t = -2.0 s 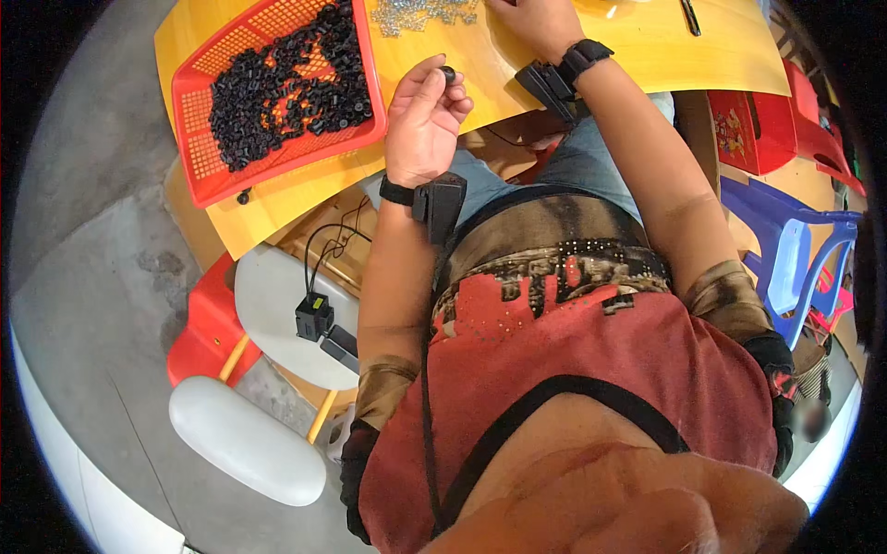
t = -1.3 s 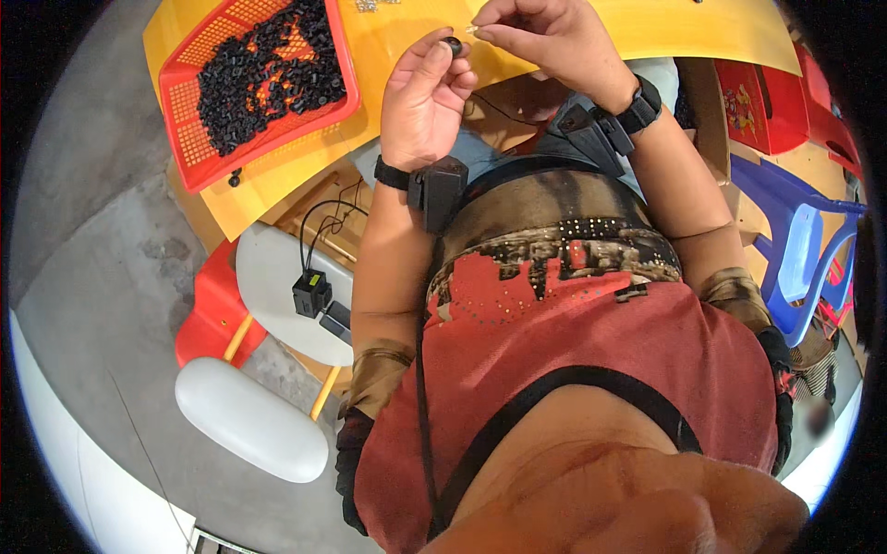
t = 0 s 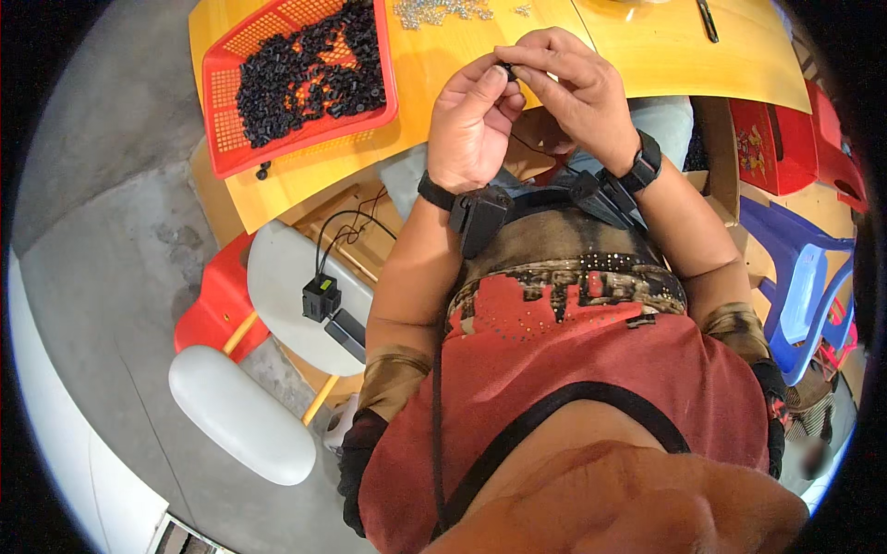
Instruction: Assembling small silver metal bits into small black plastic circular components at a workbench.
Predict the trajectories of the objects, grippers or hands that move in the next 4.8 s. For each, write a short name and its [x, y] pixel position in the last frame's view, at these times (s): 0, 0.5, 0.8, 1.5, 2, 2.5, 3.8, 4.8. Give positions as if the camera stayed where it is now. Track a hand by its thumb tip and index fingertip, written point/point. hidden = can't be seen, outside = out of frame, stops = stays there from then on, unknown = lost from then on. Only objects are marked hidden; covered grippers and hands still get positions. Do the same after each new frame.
black round plastic housing: [506, 71] [509, 72] [509, 70] [487, 65] [473, 55] [466, 49] [511, 63] [509, 68]
small silver metal spring: hidden [520, 71] [510, 69] [492, 65] [477, 55] [470, 51] [516, 61] hidden
small black plastic insert: hidden hidden hidden hidden hidden hidden [547, 55] [530, 66]
left hand: [489, 72]/[495, 52] [496, 79]/[500, 56] [498, 74]/[501, 56] [470, 65]/[477, 52] [453, 54]/[464, 43] [446, 49]/[456, 37] [488, 62]/[499, 49] [483, 66]/[497, 51]
right hand: [523, 75]/[498, 50] [538, 75]/[524, 55] [530, 80]/[509, 49] [649, 30]/[639, 10] outside outside [559, 57]/[549, 43] [538, 70]/[526, 59]

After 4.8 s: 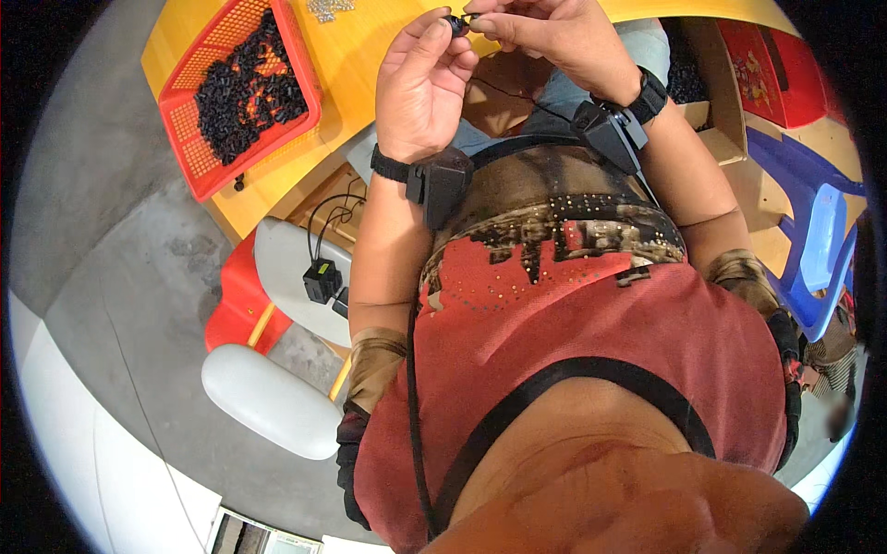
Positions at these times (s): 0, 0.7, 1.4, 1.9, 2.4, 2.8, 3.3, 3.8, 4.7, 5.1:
black round plastic housing: [453, 26] [460, 23] [470, 21] [467, 16] [473, 21] [469, 18] [455, 25] [462, 37] [474, 69] [492, 80]
small black plastic insert: [473, 19] [481, 21] [490, 22] [490, 18] [493, 26] [482, 25] [473, 29] [471, 44] hidden hidden
left hand: [423, 31]/[436, 12] [440, 33]/[447, 8] [467, 32]/[453, 10] [466, 27]/[453, 3] [463, 27]/[457, 4] [464, 21]/[454, 2] [439, 30]/[427, 3] [445, 41]/[421, 7] [458, 67]/[456, 22] [471, 78]/[476, 37]
right hand: [482, 21]/[467, 13] [487, 24]/[473, 18] [497, 30]/[493, 19] [489, 21]/[487, 11] [503, 30]/[490, 20] [497, 32]/[488, 21] [479, 38]/[469, 23] [475, 61]/[421, 30] [482, 97]/[435, 69] [501, 106]/[466, 85]

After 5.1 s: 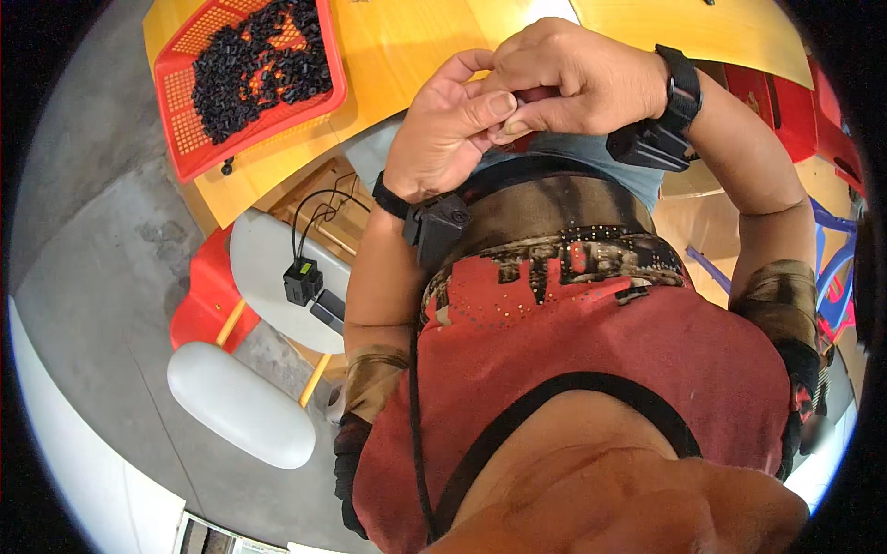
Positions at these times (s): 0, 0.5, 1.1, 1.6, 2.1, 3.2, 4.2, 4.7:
black round plastic housing: [516, 104] [508, 98] [498, 92] [461, 56] [456, 49] [425, 38] [444, 68] [435, 53]
left hand: [497, 100]/[504, 59] [480, 85]/[470, 39] [476, 72]/[484, 43] [444, 48]/[471, 35] [418, 55]/[451, 45] [393, 50]/[434, 26] [386, 93]/[440, 45] [401, 55]/[439, 37]
right hand: [521, 131]/[490, 106] [494, 102]/[462, 72] [507, 119]/[483, 87] [466, 87]/[448, 46] [460, 69]/[429, 29] [459, 61]/outside [403, 114]/[383, 54] [449, 69]/[435, 39]

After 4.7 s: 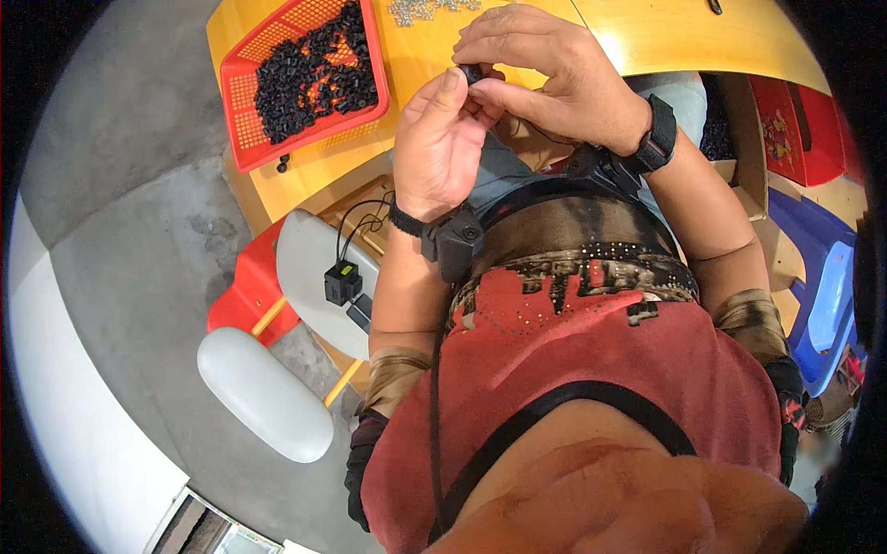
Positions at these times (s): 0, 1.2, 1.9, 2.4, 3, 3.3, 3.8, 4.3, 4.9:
left hand: [439, 74]/[474, 59] [492, 84]/[525, 74] [238, 150]/[243, 142] [308, 70]/[310, 57] [301, 78]/[306, 71] [312, 76]/[310, 64] [316, 83]/[303, 82] [270, 92]/[268, 87] [305, 81]/[310, 70]
right hand: [481, 88]/[465, 60] outside [547, 37]/[539, 33] [550, 47]/[539, 43] [544, 78]/[536, 72] [545, 76]/[537, 69] [541, 74]/[533, 67] stops

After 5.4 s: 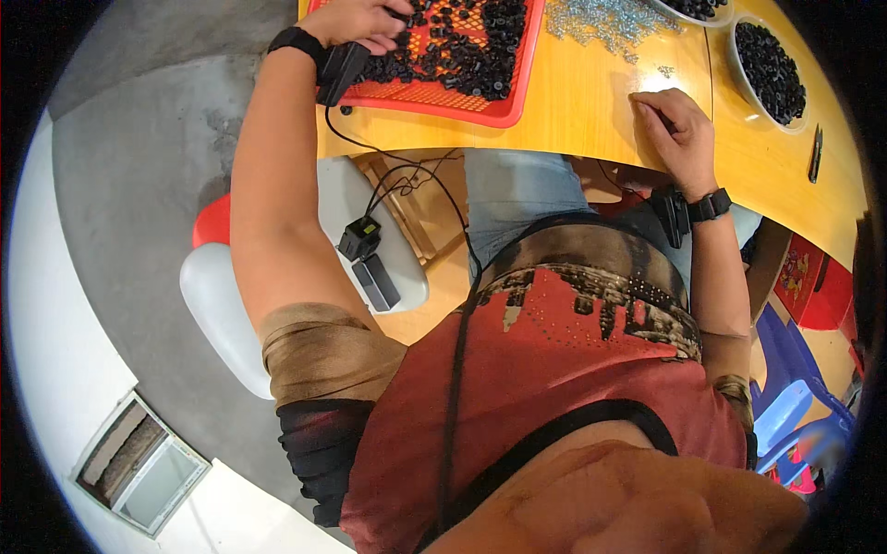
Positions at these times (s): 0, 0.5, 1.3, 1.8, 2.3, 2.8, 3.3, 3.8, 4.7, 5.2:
black round plastic housing: hidden hidden hidden hidden hidden hidden hidden [424, 3] [461, 132] [582, 111]
left hand: [394, 24]/[403, 14] [373, 40]/[375, 32] [435, 14]/outside [393, 30]/[405, 21] [408, 37]/[408, 34] [422, 40]/[422, 38] [451, 23]/[470, 16] [428, 10]/outside [452, 140]/[464, 117] [559, 101]/[581, 90]
right hand: [643, 108]/[638, 98] [640, 106]/[634, 97] [638, 108]/[633, 98] [635, 103]/[630, 93] [635, 101]/[631, 91] [637, 103]/[633, 93] [636, 103]/[631, 93] [633, 109]/[628, 100] [625, 104]/[621, 95] [629, 122]/[626, 99]

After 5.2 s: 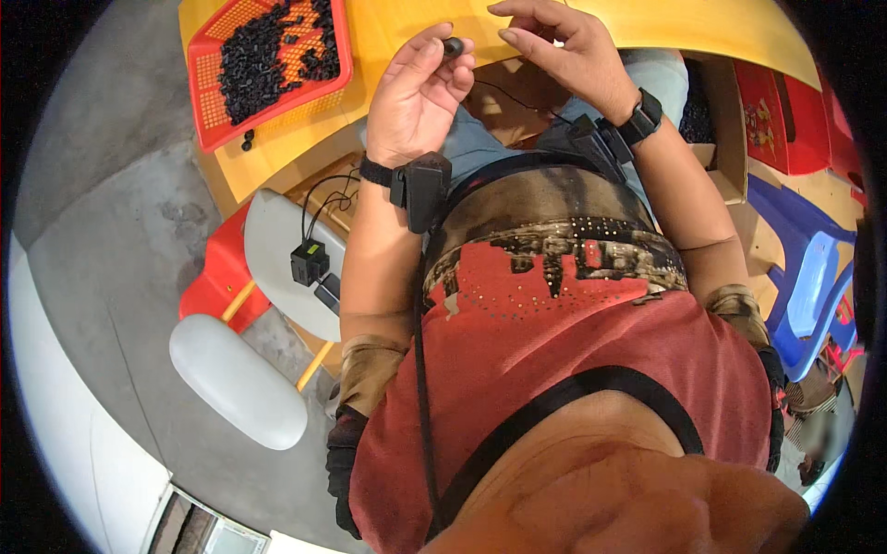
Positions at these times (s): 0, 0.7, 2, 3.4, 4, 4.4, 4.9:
black round plastic housing: [452, 48] [496, 46] [531, 33] [510, 38] [511, 30] [524, 37] [526, 36]
left hand: [420, 50]/[442, 27] [469, 46]/[486, 29] [516, 34]/[533, 23] [498, 47]/[506, 23] [497, 37]/[506, 15] [508, 43]/[520, 21] [511, 43]/[524, 18]
right hand: [510, 36]/[497, 14] [496, 62]/[483, 30] [541, 43]/[526, 20] outside outside outside outside

